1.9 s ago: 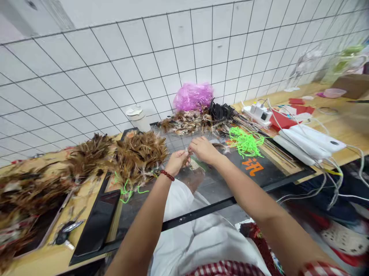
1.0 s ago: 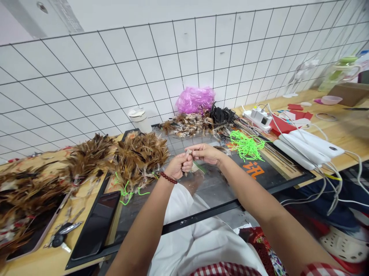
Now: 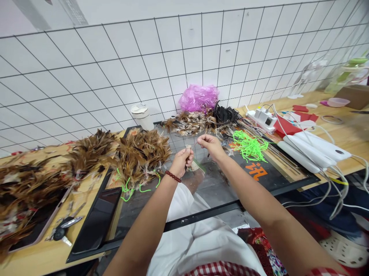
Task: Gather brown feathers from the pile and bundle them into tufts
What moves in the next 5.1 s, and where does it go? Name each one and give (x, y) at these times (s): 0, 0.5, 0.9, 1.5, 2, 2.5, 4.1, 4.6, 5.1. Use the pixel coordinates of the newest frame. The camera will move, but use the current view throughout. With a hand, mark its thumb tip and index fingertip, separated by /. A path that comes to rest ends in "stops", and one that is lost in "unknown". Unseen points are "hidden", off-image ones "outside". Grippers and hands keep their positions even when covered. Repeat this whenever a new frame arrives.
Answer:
left hand: (193, 148)/(192, 154) (193, 149)/(194, 153) (194, 150)/(192, 155) (196, 149)/(198, 154) (191, 147)/(192, 145) (196, 150)/(196, 157) (187, 147)/(187, 151) stops
right hand: (197, 141)/(199, 142) (191, 147)/(192, 148) (193, 148)/(189, 144) (194, 148)/(195, 150) (193, 145)/(194, 146) (192, 146)/(193, 150) (271, 98)/(270, 105) (255, 133)/(252, 130) (249, 117)/(249, 120)

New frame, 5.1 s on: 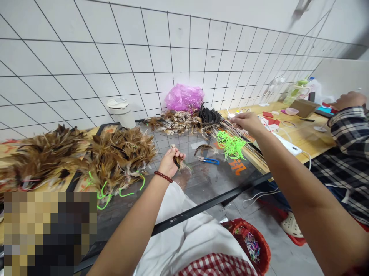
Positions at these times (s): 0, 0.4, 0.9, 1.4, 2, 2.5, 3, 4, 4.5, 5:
brown feather tuft: (176, 159) (178, 157) (182, 157) (181, 156) (184, 157) (182, 154) (180, 153) (179, 152) (176, 155) (172, 153)
left hand: (176, 146)/(176, 151) (177, 145)/(177, 150) (185, 151)/(184, 157) (184, 154)/(182, 160) (192, 163)/(189, 168) (184, 151)/(184, 155) (181, 152)/(181, 158) (179, 147)/(179, 155) (176, 146)/(179, 149) (173, 143)/(173, 145)
right hand: (231, 119)/(231, 122) (180, 136)/(184, 140) (182, 141)/(183, 143) (180, 147)/(180, 150) (178, 150)/(179, 152) (184, 151)/(184, 154) (185, 150)/(183, 154) (181, 150)/(182, 153) (180, 148)/(179, 144) (178, 147)/(179, 149)

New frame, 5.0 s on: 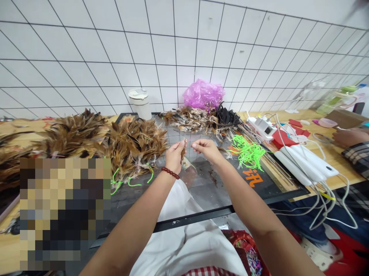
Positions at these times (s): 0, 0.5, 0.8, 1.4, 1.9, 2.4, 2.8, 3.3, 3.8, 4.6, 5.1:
brown feather tuft: (184, 151) (187, 152) (186, 147) (189, 149) (190, 149) (188, 152) (191, 150) (191, 150) (192, 151) (190, 144) (190, 151)
left hand: (186, 141)/(186, 142) (190, 143)/(190, 149) (186, 143)/(187, 144) (188, 143)/(188, 149) (190, 145)/(190, 151) (190, 146)/(189, 152) (192, 149)/(190, 156) (193, 153)/(191, 157) (192, 153)/(192, 157) (190, 148)/(192, 150) (192, 149)/(191, 150)
right hand: (191, 145)/(191, 147) (189, 146)/(189, 147) (188, 147)/(187, 149) (193, 143)/(192, 142) (195, 145)/(192, 143) (196, 152)/(196, 154) (194, 148)/(193, 149) (191, 153)/(191, 155) (191, 151)/(192, 152) (192, 145)/(194, 149) (193, 147)/(195, 150)

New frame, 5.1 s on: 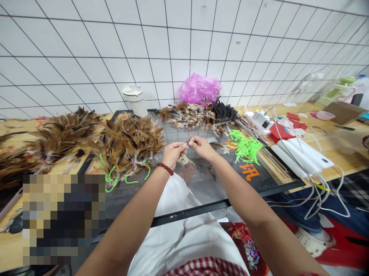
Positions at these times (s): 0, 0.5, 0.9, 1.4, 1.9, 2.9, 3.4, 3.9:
left hand: (188, 145)/(188, 146) (187, 144)/(185, 146) (182, 143)/(182, 144) (185, 144)/(185, 143) (185, 142)/(184, 142) (181, 140)/(180, 143) (187, 141)/(183, 140) (187, 142)/(185, 140)

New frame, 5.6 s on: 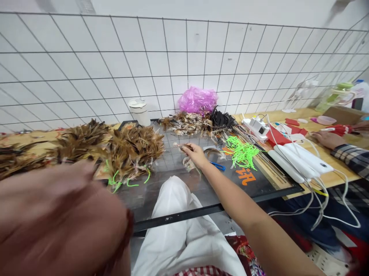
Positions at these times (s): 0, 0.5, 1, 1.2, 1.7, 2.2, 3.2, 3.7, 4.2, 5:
brown feather tuft: (186, 147) (183, 150) (181, 186) (184, 190) (155, 176) (183, 140) (208, 177) (262, 230) (207, 208) (142, 182)
right hand: (184, 148)/(182, 147) (179, 153)/(181, 153) (186, 189)/(186, 188) (190, 190)/(188, 186) (207, 154)/(206, 151) (185, 147)/(181, 142) (215, 168)/(209, 172) (267, 215)/(264, 233) (221, 214)/(218, 216) (157, 184)/(158, 182)

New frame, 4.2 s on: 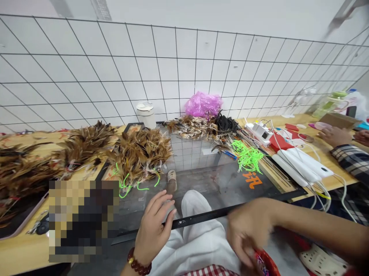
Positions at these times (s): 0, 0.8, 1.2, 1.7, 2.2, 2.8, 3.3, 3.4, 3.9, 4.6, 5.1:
brown feather tuft: (222, 212) (156, 186) (131, 174) hidden hidden hidden hidden hidden hidden hidden hidden
small sprig of brown feathers: hidden hidden hidden hidden (178, 153) (189, 157) (190, 161) (190, 162) (191, 156) (194, 157) (194, 156)
left hand: (171, 213)/(176, 205) (176, 189)/(176, 188) (135, 183)/(133, 185) (150, 175)/(154, 173) (181, 154)/(178, 155) (153, 170)/(157, 172) (148, 159)/(145, 159) (153, 153)/(150, 152) (191, 156)/(191, 157) (191, 158)/(193, 164) (192, 162)/(193, 165)
right hand: (233, 217)/(230, 220) (172, 189)/(172, 186) (189, 165)/(188, 164) (189, 167)/(187, 166) (187, 164)/(187, 164) (185, 162)/(190, 166) (187, 162)/(189, 163) (187, 161)/(189, 164) (193, 157)/(192, 156) (193, 158)/(195, 157) (192, 160)/(193, 158)

